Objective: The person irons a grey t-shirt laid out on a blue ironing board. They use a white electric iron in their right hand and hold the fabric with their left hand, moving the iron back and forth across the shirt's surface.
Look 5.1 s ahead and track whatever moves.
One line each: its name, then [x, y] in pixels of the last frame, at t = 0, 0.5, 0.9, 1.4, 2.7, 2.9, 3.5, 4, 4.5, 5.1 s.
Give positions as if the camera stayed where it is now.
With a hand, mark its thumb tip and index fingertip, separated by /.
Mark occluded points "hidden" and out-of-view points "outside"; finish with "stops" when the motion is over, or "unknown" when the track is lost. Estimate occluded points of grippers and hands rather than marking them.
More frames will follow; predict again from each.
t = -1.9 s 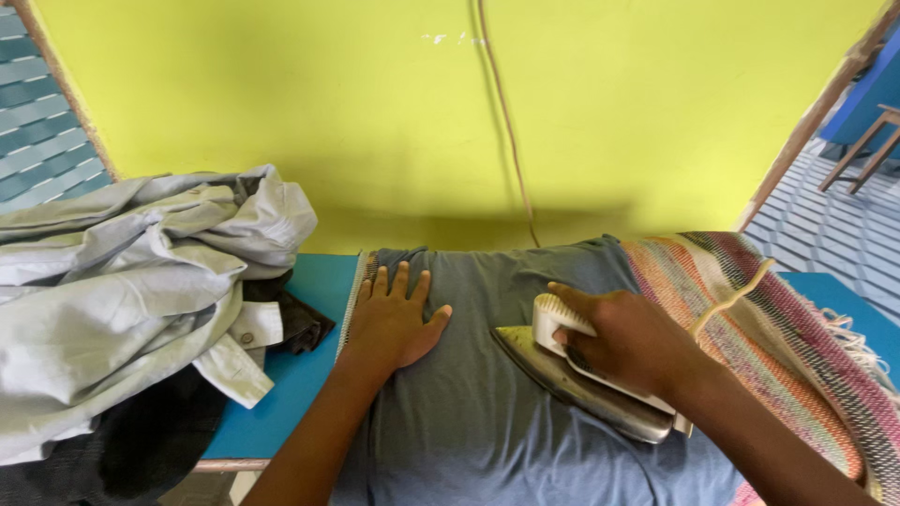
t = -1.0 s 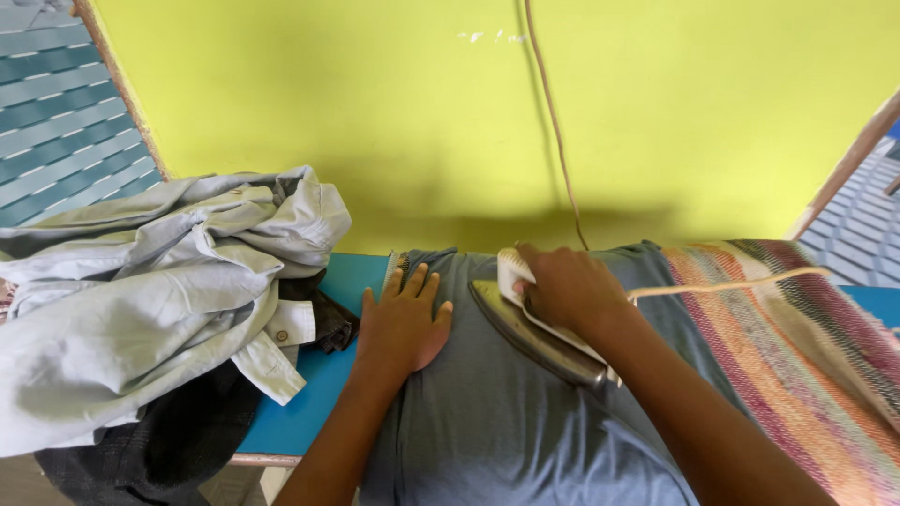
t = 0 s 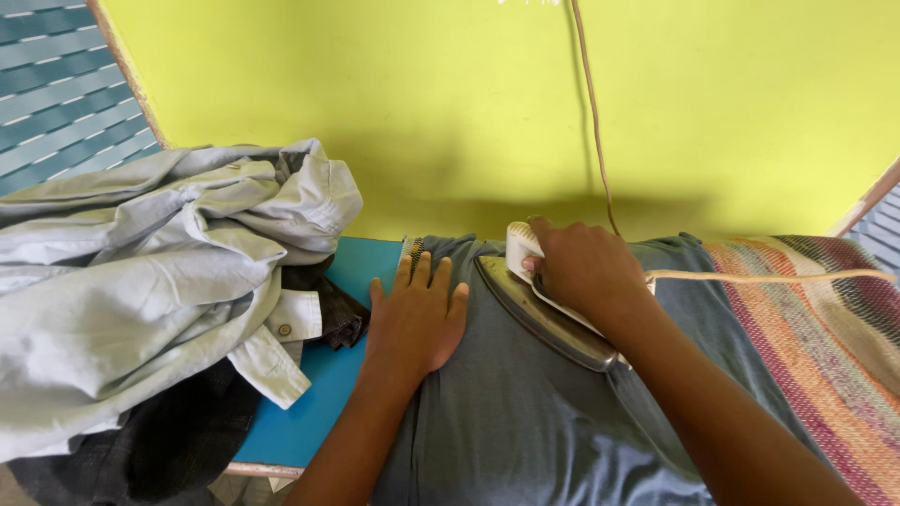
white electric iron: [551, 302] [616, 419] [557, 359] [521, 325] [608, 380] [696, 412] [682, 312] [700, 417] [562, 328] [594, 422]
left hand: [457, 288]/[440, 259] [445, 309]/[436, 271] [436, 315]/[432, 274] [428, 313]/[422, 272] [451, 324]/[430, 271] [469, 327]/[443, 299] [512, 305]/[484, 265] [488, 305]/[479, 272] [449, 296]/[440, 260] [433, 310]/[429, 272]
right hand: [532, 263]/[540, 235] [577, 375]/[564, 316] [525, 319]/[523, 277] [491, 282]/[503, 252] [585, 335]/[567, 255] [684, 363]/[676, 273] [679, 265]/[681, 214] [672, 369]/[651, 292] [544, 281]/[545, 240] [569, 368]/[544, 295]

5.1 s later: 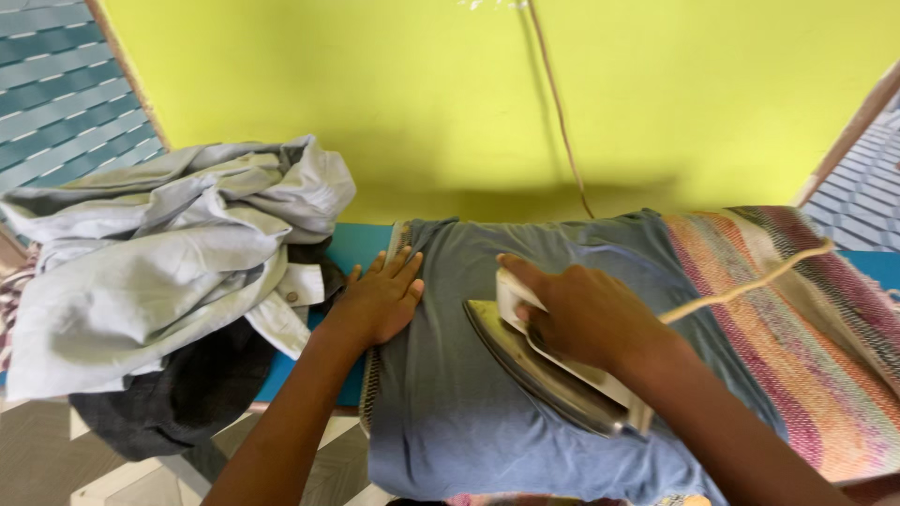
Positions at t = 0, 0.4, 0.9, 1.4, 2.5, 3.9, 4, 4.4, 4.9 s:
white electric iron: [548, 358] [490, 319] [473, 311] [504, 348] [571, 364] [643, 325] [627, 308] [611, 282] [641, 330]
left hand: [419, 283]/[416, 253] [408, 283]/[406, 262] [401, 280]/[394, 258] [406, 292]/[393, 257] [439, 281]/[414, 280] [506, 281]/[471, 246] [520, 285]/[472, 245] [487, 273]/[471, 270] [475, 279]/[458, 262]
right hand: [526, 315]/[507, 259] [462, 274]/[460, 233] [451, 267]/[444, 219] [479, 295]/[480, 248] [557, 320]/[538, 257] [630, 280]/[631, 231] [619, 265]/[624, 227] [606, 234]/[616, 214] [618, 275]/[630, 229]

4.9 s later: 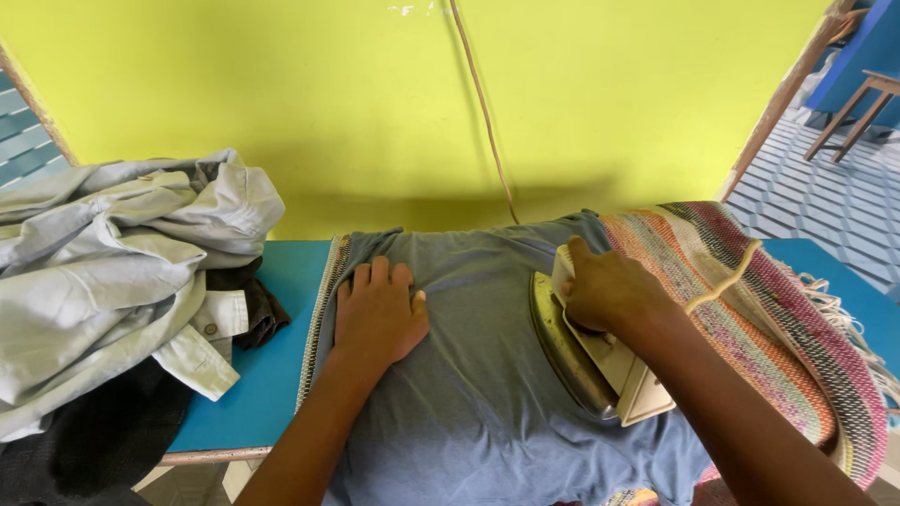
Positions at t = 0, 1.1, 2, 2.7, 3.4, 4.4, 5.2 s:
white electric iron: [591, 343] [535, 364] [488, 321] [450, 313] [475, 374] [473, 387] [455, 373]
left hand: [420, 299]/[402, 281] [396, 289]/[380, 259] [381, 286]/[370, 258] [371, 299]/[364, 267] [351, 304]/[356, 282] [355, 313]/[347, 286] [352, 308]/[347, 274]
right hand: [565, 288]/[575, 239] [516, 318]/[509, 259] [473, 278]/[463, 232] [429, 272]/[419, 227] [445, 330]/[413, 267] [442, 368]/[409, 311] [438, 356]/[404, 298]

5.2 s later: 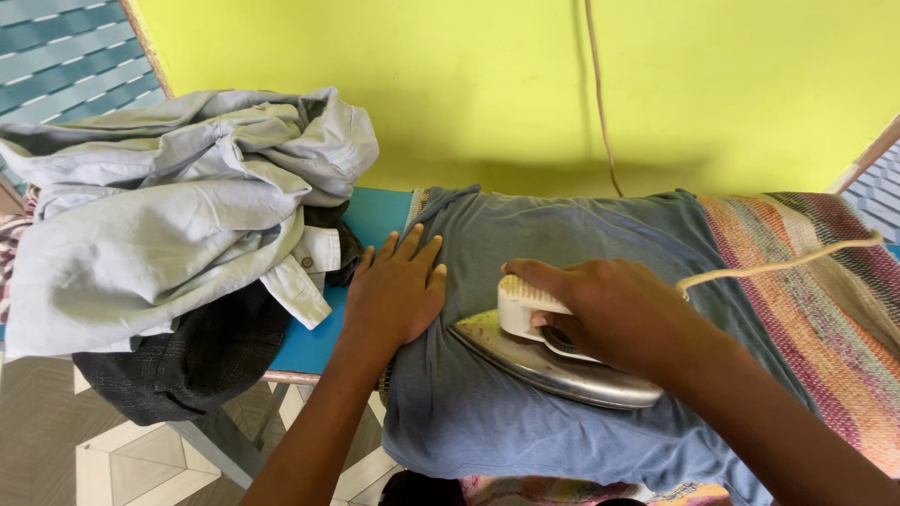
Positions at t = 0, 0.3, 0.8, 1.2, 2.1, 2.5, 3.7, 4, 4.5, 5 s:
white electric iron: [555, 349] [597, 367] [670, 352] [608, 263] [623, 284] [603, 241] [533, 245] [560, 294] [545, 256] [544, 262]
left hand: [439, 270]/[433, 234] [438, 274]/[433, 237] [469, 260]/[453, 239] [489, 256]/[468, 224] [499, 233]/[476, 218] [502, 237]/[472, 207] [464, 232]/[442, 199] [463, 233]/[429, 196] [447, 196]/[421, 191] [472, 229]/[463, 205]
right hand: [538, 329]/[508, 265] [583, 348]/[535, 278] [658, 296]/[668, 255] [604, 214]/[625, 186] [615, 248]/[619, 180] [596, 208]/[601, 147] [522, 205]/[524, 156] [545, 255]/[541, 194] [532, 217]/[526, 165] [530, 223]/[527, 159]

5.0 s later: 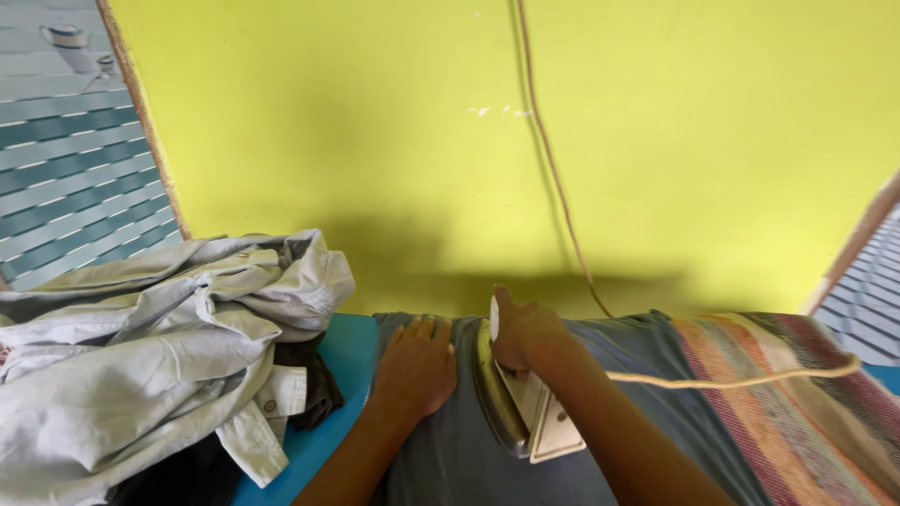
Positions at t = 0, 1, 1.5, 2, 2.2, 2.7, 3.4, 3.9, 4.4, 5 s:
white electric iron: [523, 387] [609, 364] [667, 455] [661, 394] [652, 379] [637, 451] [542, 386] [551, 462] [510, 481] [479, 428]
left hand: [452, 350]/[444, 323] [484, 360]/[462, 322] [479, 368]/[448, 328] [481, 362]/[450, 324] [483, 363]/[451, 325] [478, 366]/[446, 327] [444, 356]/[433, 324] [429, 358]/[408, 327] [415, 366]/[410, 333] [409, 369]/[410, 333]
right hand: [507, 346]/[502, 281] [594, 323]/[607, 290] [657, 413]/[651, 330] [635, 347]/[652, 305] [638, 336]/[644, 295] [617, 391]/[606, 326] [528, 341]/[530, 291] [540, 425]/[517, 339] [489, 422]/[467, 356] [462, 380]/[442, 316]

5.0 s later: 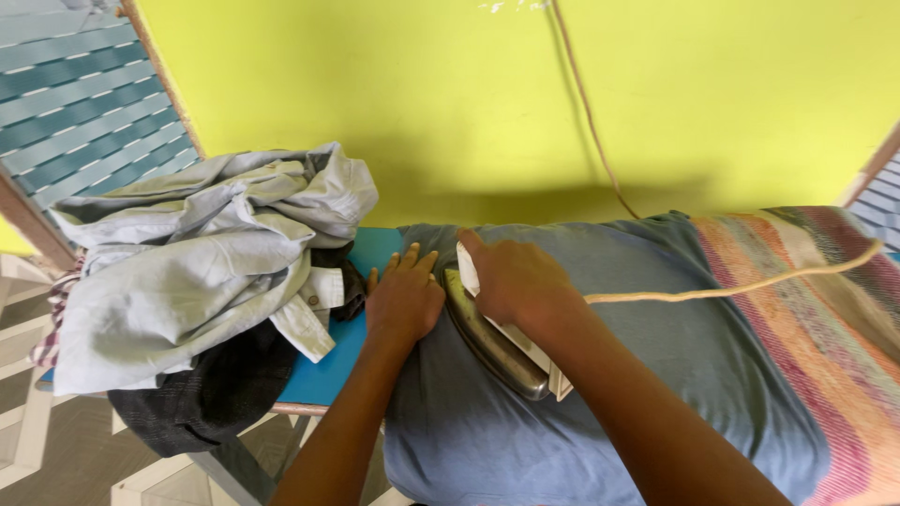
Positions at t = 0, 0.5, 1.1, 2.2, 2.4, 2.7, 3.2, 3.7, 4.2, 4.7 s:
white electric iron: [501, 326] [658, 386] [653, 305] [687, 317] [683, 299] [678, 294] [677, 322] [666, 289] [662, 302] [654, 288]
left hand: [432, 282]/[431, 250] [476, 289]/[481, 254] [502, 277]/[484, 243] stops
right hand: [483, 284]/[462, 227] [652, 339]/[631, 267] [643, 264]/[652, 226] [680, 284]/[684, 234] [680, 264]/[684, 225] [668, 254]/[683, 222] [681, 291]/[701, 225] [661, 255]/[681, 215] [658, 266]/[679, 213] [653, 254]/[658, 212]

